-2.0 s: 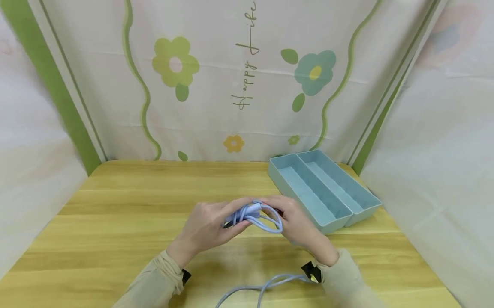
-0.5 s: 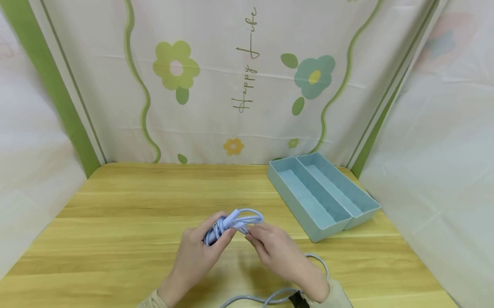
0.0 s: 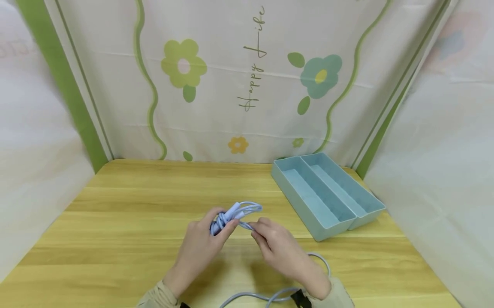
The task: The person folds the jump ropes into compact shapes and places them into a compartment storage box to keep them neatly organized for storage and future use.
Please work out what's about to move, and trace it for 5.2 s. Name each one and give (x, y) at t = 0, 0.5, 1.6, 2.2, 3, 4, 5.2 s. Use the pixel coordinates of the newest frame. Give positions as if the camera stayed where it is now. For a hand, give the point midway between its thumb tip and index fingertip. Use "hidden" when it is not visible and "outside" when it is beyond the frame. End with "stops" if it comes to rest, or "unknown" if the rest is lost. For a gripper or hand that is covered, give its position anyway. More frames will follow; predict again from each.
light blue jump rope: (228, 217) (228, 215) (225, 213) (230, 217) (238, 228) (247, 234) (247, 215)
left hand: (233, 221) (232, 222) (229, 218) (231, 225) (237, 238) (246, 242) (243, 222)
right hand: (248, 233) (245, 237) (255, 231) (251, 228) (249, 231) (254, 231) (258, 196)

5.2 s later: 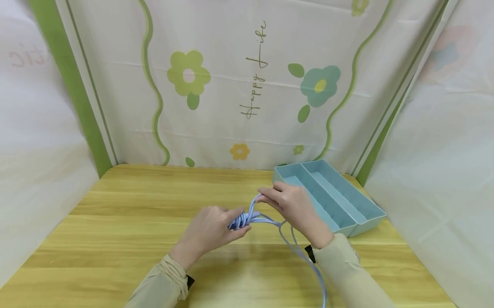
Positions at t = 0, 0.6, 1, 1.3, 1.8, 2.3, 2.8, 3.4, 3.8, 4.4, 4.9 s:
light blue jump rope: (248, 219) (249, 222) (250, 220) (250, 216) (248, 214) (247, 213) (241, 209) (240, 207) (241, 206) (239, 203) (238, 203)
left hand: (244, 225) (247, 228) (256, 222) (253, 216) (252, 215) (253, 213) (247, 212) (246, 210) (246, 210) (245, 207) (243, 206)
right hand: (259, 200) (256, 195) (257, 200) (255, 205) (264, 217) (255, 224) (250, 226) (255, 228) (256, 228) (252, 226) (253, 231)

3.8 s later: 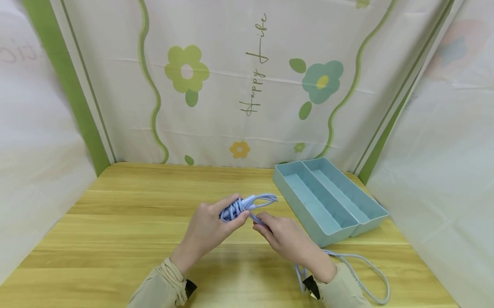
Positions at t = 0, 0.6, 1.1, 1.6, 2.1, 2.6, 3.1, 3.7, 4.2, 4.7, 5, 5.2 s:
light blue jump rope: (240, 207) (238, 204) (237, 203) (236, 200) (240, 205) (248, 218) (252, 229) (256, 244) stops
left hand: (245, 211) (244, 208) (243, 207) (241, 205) (244, 209) (253, 224) (257, 235) (264, 249) (265, 251) (268, 253) (268, 250) (266, 247)
right hand: (256, 229) (252, 227) (253, 233) (250, 227) (258, 239) (266, 241) (263, 244) (265, 242) (266, 243) (268, 244) (270, 240) (270, 234)

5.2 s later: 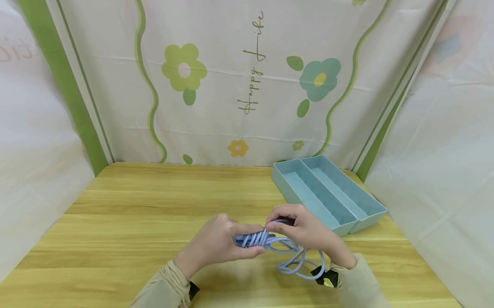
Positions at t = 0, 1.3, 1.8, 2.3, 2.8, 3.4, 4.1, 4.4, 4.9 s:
light blue jump rope: (257, 240) (256, 229) (253, 218) (245, 209) (244, 207) (239, 200) (236, 198) (236, 199) (240, 201)
left hand: (265, 244) (263, 230) (258, 220) (252, 210) (251, 207) (244, 200) (241, 197) (241, 197) (245, 200)
right hand: (269, 231) (266, 220) (264, 223) (262, 225) (260, 225) (247, 220) (244, 220) (246, 225) (260, 231)

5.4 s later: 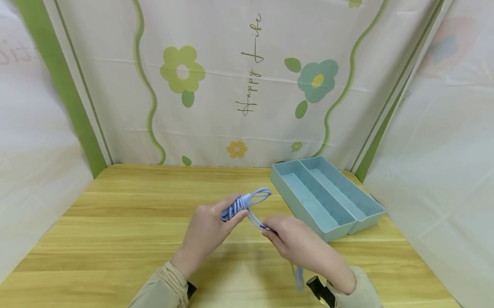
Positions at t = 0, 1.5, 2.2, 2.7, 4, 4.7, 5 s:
light blue jump rope: (240, 205) (254, 235) (260, 243) (263, 241) (253, 219) (241, 203) (238, 198)
left hand: (244, 206) (261, 239) (268, 249) (271, 245) (260, 222) (246, 203) (242, 198)
right hand: (266, 239) (268, 241) (269, 237) (274, 228) (265, 224) (247, 231) (247, 224)

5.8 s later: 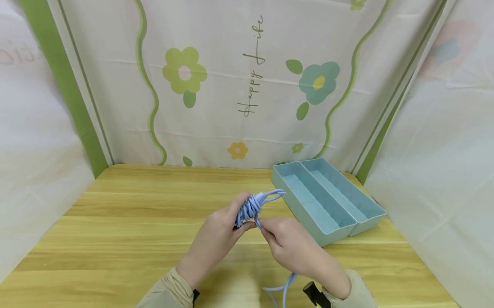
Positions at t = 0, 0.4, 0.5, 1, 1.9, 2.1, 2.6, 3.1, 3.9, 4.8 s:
light blue jump rope: (252, 208) (253, 215) (253, 216) (254, 220) (251, 220) (251, 224) (255, 237) (261, 244) (263, 242) (245, 209)
left hand: (252, 213) (255, 221) (256, 222) (255, 225) (253, 223) (254, 226) (257, 240) (267, 251) (271, 243) (251, 208)
right hand: (260, 235) (260, 242) (261, 242) (259, 237) (260, 234) (263, 235) (268, 238) (267, 232) (267, 222) (257, 225)

